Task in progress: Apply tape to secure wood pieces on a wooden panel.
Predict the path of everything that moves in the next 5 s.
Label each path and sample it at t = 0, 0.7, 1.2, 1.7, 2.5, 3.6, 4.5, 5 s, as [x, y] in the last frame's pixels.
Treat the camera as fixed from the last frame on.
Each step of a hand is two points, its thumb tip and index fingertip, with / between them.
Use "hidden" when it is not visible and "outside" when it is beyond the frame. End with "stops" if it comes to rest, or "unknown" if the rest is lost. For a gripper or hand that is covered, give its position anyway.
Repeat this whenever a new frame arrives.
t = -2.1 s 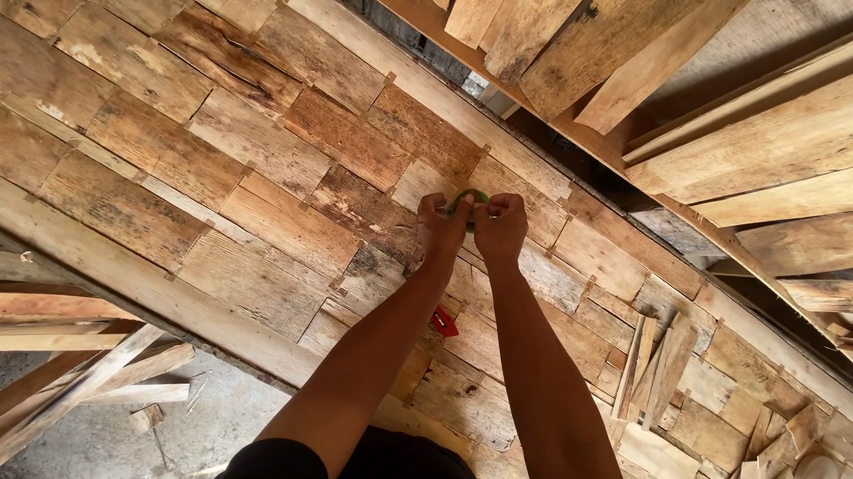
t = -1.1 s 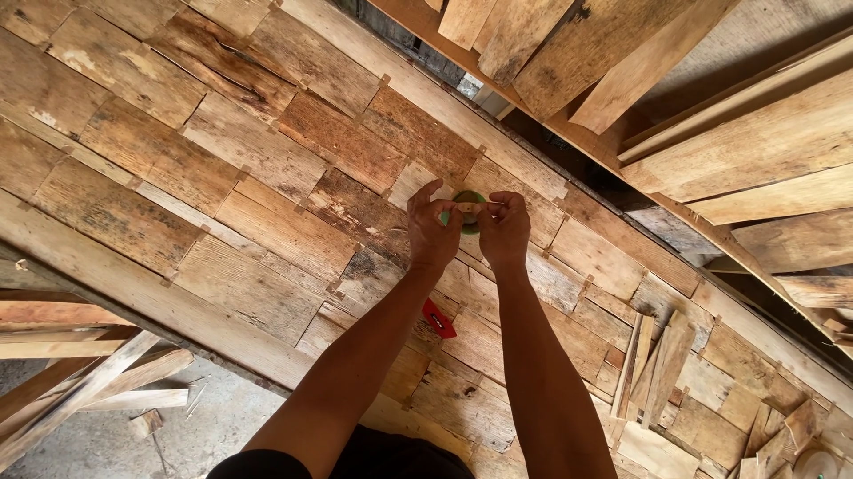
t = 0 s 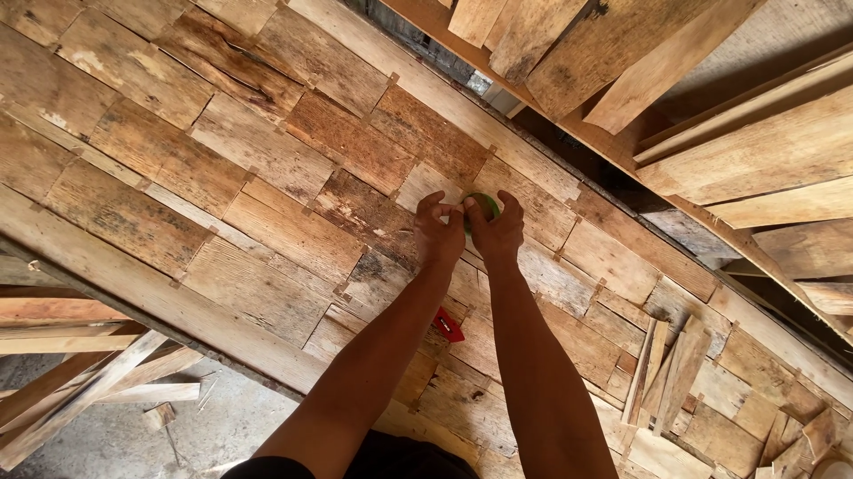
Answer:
strip of brown paper tape: [454, 213] [459, 221] [479, 315] [559, 360] [555, 324] [538, 328] [534, 317] [535, 317]
left hand: [458, 207]/[447, 200] [448, 226]/[439, 211] [471, 317]/[469, 312] outside outside [507, 351]/[528, 325] [508, 360]/[523, 326] [512, 346]/[531, 318]
right hand: [467, 201]/[502, 194] [486, 223]/[494, 217] [489, 320]/[486, 318] [567, 351]/[564, 350] [564, 320]/[558, 316] [553, 335]/[550, 330] [535, 317]/[540, 316] [534, 317]/[541, 316]

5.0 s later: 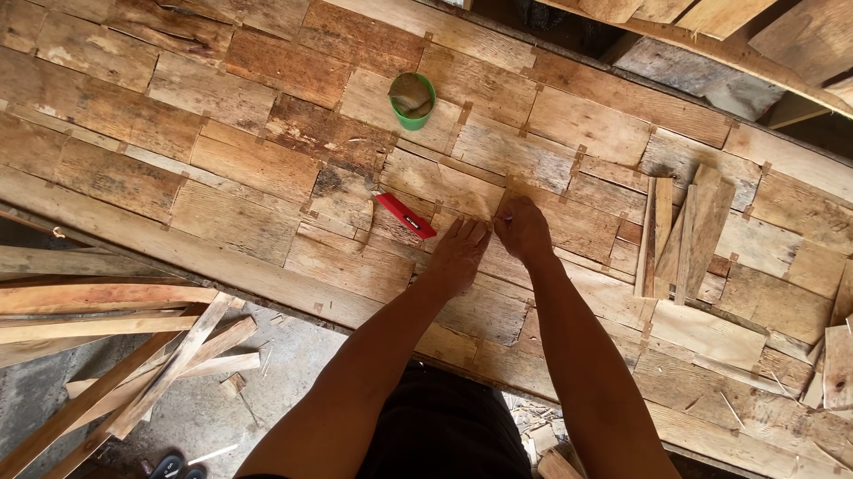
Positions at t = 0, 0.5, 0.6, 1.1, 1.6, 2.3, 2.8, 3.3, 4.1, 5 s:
left hand: [474, 255]/[489, 223] [476, 255]/[488, 221] [477, 253]/[489, 219] [473, 254]/[485, 219] [465, 255]/[487, 222] [467, 251]/[487, 203] [466, 252]/[485, 222] [476, 255]/[484, 226] [475, 254]/[485, 226] [464, 252]/[485, 201]

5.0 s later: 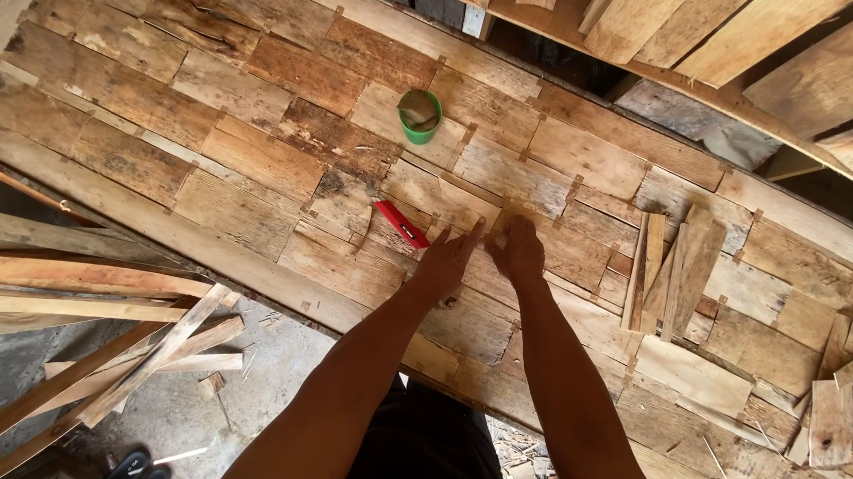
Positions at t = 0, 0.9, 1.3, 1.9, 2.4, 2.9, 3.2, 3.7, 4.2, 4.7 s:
red utility knife: [401, 224] [401, 224] [401, 224] [401, 224] [401, 224] [401, 224] [388, 216] [422, 229] [386, 261] [366, 252]
strip of brown paper tape: [365, 228] [365, 228] [365, 228] [365, 228] [365, 228] [365, 227] [358, 228] [358, 209] [351, 231] [345, 237]
left hand: [455, 265]/[480, 218] [458, 267]/[480, 233] [458, 273]/[480, 237] [460, 274]/[480, 241] [386, 268]/[391, 264] [355, 219]/[360, 224] [345, 231]/[351, 229] [362, 232]/[356, 217] [349, 230]/[356, 222] [343, 242]/[355, 230]
right hand: [485, 242]/[507, 229] [496, 229]/[502, 210] [506, 244]/[495, 204] [504, 242]/[493, 204] [501, 238]/[504, 203] [415, 244]/[417, 236] [390, 239]/[393, 215] [409, 248]/[418, 230] [392, 272]/[385, 252] [380, 264]/[375, 246]

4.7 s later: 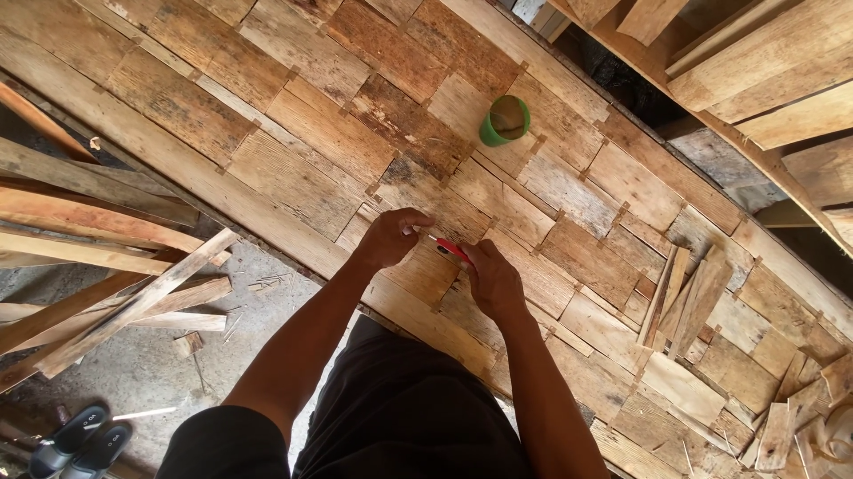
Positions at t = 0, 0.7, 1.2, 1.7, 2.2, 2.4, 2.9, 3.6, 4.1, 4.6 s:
red utility knife: [454, 250] [451, 245] [456, 246] [465, 232] stops
strip of brown paper tape: [422, 229] [424, 227] [422, 220] [438, 214] [469, 170] [491, 141] [497, 125] stops
left hand: [423, 234]/[434, 223] [420, 225]/[431, 220] [425, 228]/[418, 186] [438, 224]/[436, 182] [465, 176]/[474, 132] [487, 147]/[487, 117] [482, 128]/[480, 110] [501, 113]/[477, 108] [505, 113]/[502, 118] [504, 121]/[495, 129]
right hand: [467, 264]/[461, 245] [461, 259]/[459, 244] [460, 267]/[467, 240] [446, 216]/[445, 210] [478, 175]/[478, 171] [500, 141]/[500, 140] [504, 118]/[513, 125] [517, 121]/[518, 128] [521, 117]/[522, 120] [520, 129]/[517, 114]

